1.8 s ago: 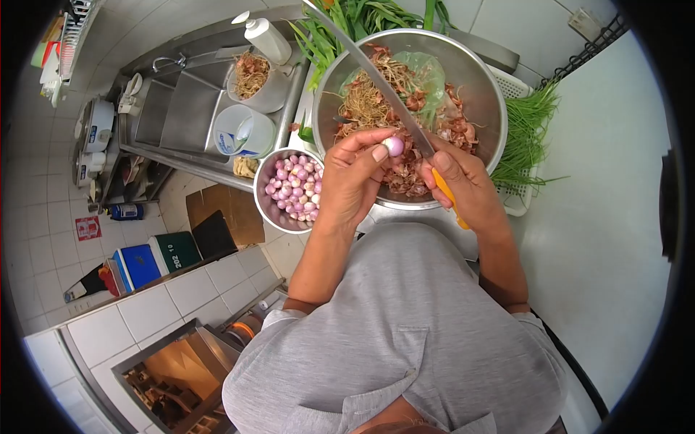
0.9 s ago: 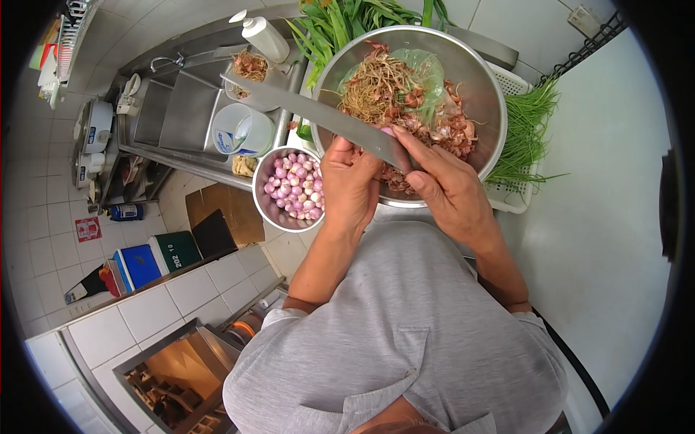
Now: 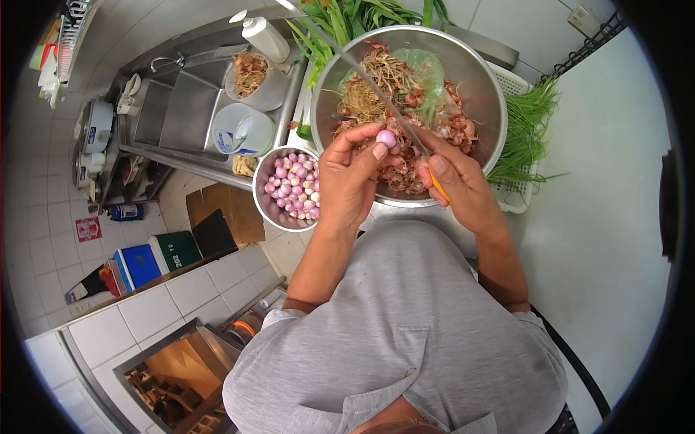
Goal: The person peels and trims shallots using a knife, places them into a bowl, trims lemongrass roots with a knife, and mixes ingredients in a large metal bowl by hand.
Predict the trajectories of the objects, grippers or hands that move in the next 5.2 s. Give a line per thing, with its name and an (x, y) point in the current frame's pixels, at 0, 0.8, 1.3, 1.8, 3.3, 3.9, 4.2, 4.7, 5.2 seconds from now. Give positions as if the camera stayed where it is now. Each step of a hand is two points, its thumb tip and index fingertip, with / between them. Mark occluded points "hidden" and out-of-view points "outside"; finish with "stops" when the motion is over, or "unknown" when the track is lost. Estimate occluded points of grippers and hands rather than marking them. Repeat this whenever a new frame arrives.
long knife with yellow handle: (380, 95) (350, 119) (349, 125) (351, 127) (384, 106) (341, 152) (385, 131) (401, 97) (342, 144)
small purple shallot: (386, 139) hidden hidden hidden (383, 153) (384, 148) (388, 156) (378, 139) (382, 140)
left hand: (382, 148)/(380, 128) (381, 147)/(372, 122) (382, 151)/(371, 135) (387, 156)/(377, 139) (383, 163)/(375, 142) (380, 167)/(368, 138) (386, 169)/(379, 145) (370, 148)/(371, 124) (377, 156)/(368, 131)
right hand: (430, 160)/(409, 135) (419, 175)/(407, 138) (416, 181)/(406, 140) (422, 186)/(408, 143) (425, 166)/(393, 150) (408, 197)/(402, 145) (422, 179)/(407, 137) (439, 151)/(428, 125) (406, 189)/(399, 136)

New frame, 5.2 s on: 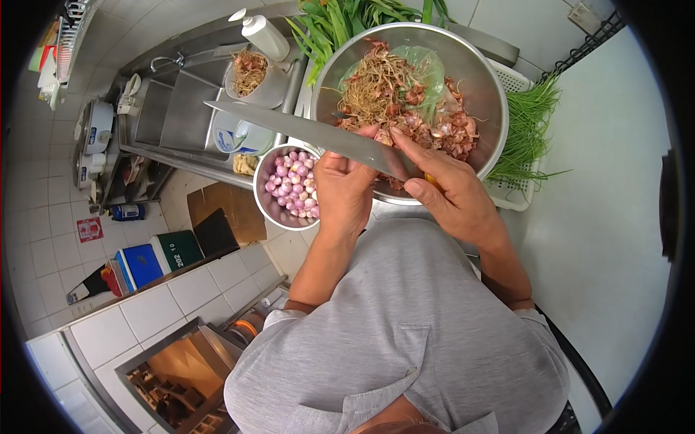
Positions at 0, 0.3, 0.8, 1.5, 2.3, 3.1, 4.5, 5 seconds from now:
long knife with yellow handle: (343, 142) (340, 141) (352, 119) (373, 116) (345, 126) (337, 137) (386, 116) (342, 157)
right hand: (407, 187)/(400, 134) (403, 188)/(399, 136) (418, 173)/(402, 135) (419, 167)/(399, 140) (405, 180)/(410, 130) (401, 190)/(400, 134) (434, 165)/(430, 135) (412, 197)/(403, 142)

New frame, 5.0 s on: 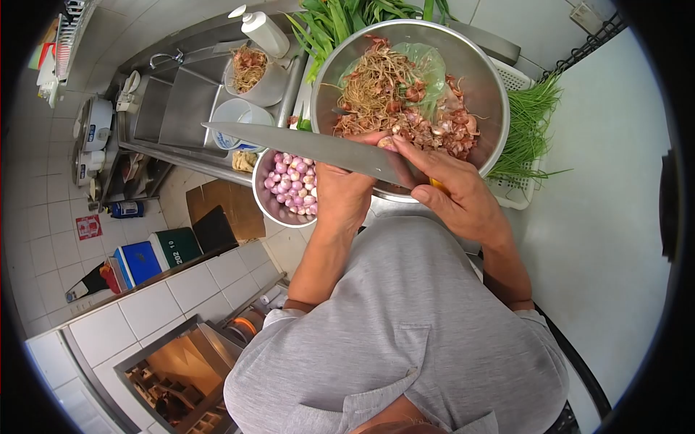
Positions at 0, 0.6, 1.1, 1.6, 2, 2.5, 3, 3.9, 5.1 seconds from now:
long knife with yellow handle: (342, 153) (384, 124) (427, 97) (444, 94) (468, 96) (474, 92) (477, 84) (379, 112) (357, 103)
small purple shallot: (388, 143) (390, 148) (411, 132) (403, 139) hidden hidden hidden hidden hidden
bunch of shallots with dry stalks: (378, 80) (378, 80) (378, 80) (378, 80) (378, 80) (378, 80) (373, 72) (359, 86) (366, 86)
left hand: (386, 156)/(380, 131) (389, 161)/(386, 140) (393, 143)/(384, 116) (396, 145)/(397, 125) (316, 149)/(317, 139) (290, 155)/(280, 147) (409, 101)/(400, 98) (370, 119)/(361, 108) (364, 125)/(359, 112)
right hand: (413, 194)/(403, 139) (421, 170)/(400, 140) (457, 132)/(425, 140) (471, 125)/(452, 150) (491, 126)/(467, 154) (495, 118)/(471, 153) (486, 126)/(470, 121) (432, 154)/(429, 133) (400, 133)/(402, 129)

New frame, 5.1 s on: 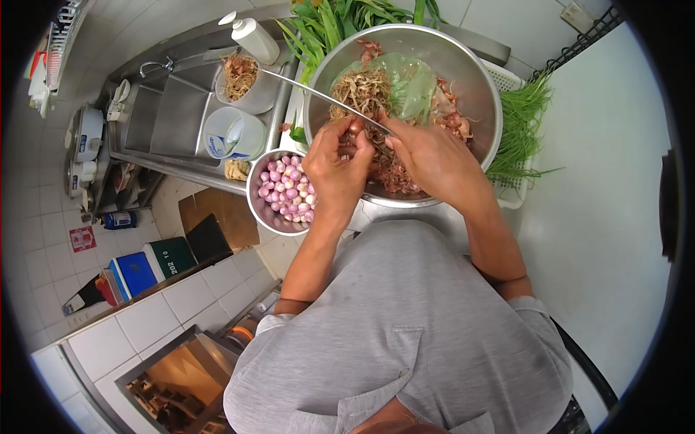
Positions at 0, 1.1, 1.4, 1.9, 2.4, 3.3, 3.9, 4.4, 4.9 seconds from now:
long knife with yellow handle: (353, 111) (394, 99) (367, 122) (361, 128) (347, 121) (390, 103) (337, 137) (374, 122) (333, 140)
small reddish shallot: (356, 126) (365, 121) (367, 129) (369, 140) (380, 146) (378, 130) (377, 135) stops
left hand: (360, 133)/(354, 119) (368, 126)/(368, 112) (366, 131)/(362, 119) (367, 135)/(366, 124) (379, 146)/(368, 128) (372, 138)/(369, 114) (376, 149)/(368, 128) (374, 151)/(365, 129) (376, 157)/(364, 132)
right hand: (396, 140)/(398, 136) (433, 158)/(420, 145) (420, 176)/(417, 139) (421, 177)/(415, 138) (412, 169)/(401, 126) (429, 153)/(414, 122) (399, 184)/(393, 134) (411, 168)/(393, 136) (397, 188)/(390, 138)

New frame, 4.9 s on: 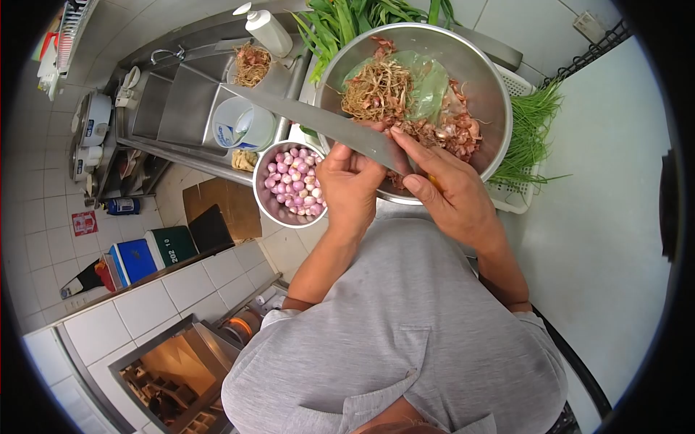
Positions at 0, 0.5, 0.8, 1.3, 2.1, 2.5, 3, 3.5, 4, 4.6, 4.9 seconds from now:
long knife with yellow handle: (345, 130) (351, 120) (395, 100) (357, 114) (355, 117) (413, 97) (373, 115) (391, 114) (364, 127) (440, 97) (386, 114)
small reddish shallot: (388, 133) (387, 136) (386, 137) hidden hidden (386, 133) (389, 139) (393, 143) (394, 143) (387, 153) (395, 152)
left hand: (387, 151)/(376, 126) (382, 154)/(375, 131) (382, 148)/(374, 122) (380, 145)/(372, 126) (377, 145)/(373, 125) (376, 139)/(377, 123) (391, 143)/(385, 121) (392, 153)/(382, 120) (396, 159)/(389, 118) (391, 149)/(393, 121) (401, 152)/(400, 114)
right hand: (407, 182)/(402, 132) (409, 174)/(401, 129) (430, 150)/(408, 127) (409, 172)/(408, 127) (406, 170)/(406, 124) (442, 139)/(415, 127) (424, 165)/(423, 135) (427, 159)/(416, 132) (415, 174)/(408, 136) (455, 142)/(444, 122) (432, 165)/(435, 128)

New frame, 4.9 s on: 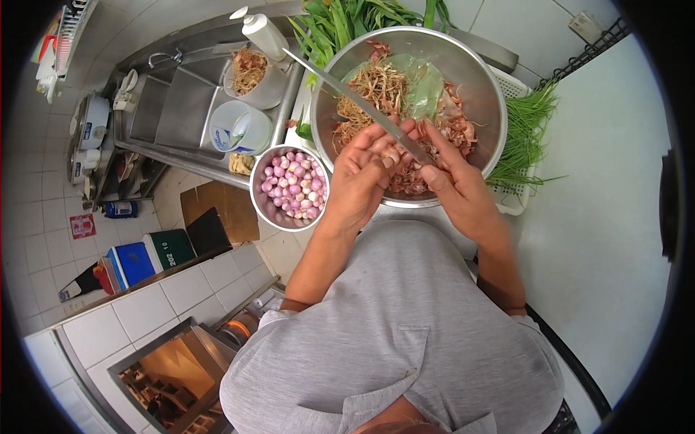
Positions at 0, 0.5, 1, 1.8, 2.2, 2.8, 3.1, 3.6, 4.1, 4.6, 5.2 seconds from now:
long knife with yellow handle: (380, 118) (365, 135) (405, 110) (361, 127) (353, 145) (352, 137) (384, 124) (360, 126) (387, 116) (408, 110) (359, 128)
left hand: (395, 156)/(395, 118) (395, 163)/(384, 110) (390, 156)/(395, 125) (380, 149)/(384, 131) (385, 155)/(390, 135) (386, 159)/(390, 139) (382, 160)/(391, 142) (381, 152)/(385, 141) (381, 154)/(387, 132) (381, 157)/(378, 135) (388, 167)/(380, 139)
right hand: (426, 169)/(430, 132) (420, 179)/(414, 143) (431, 161)/(417, 139) (418, 180)/(418, 140) (410, 192)/(409, 139) (417, 190)/(411, 141) (425, 179)/(410, 144) (418, 186)/(408, 147) (431, 170)/(408, 146) (437, 164)/(419, 139) (416, 188)/(407, 144)

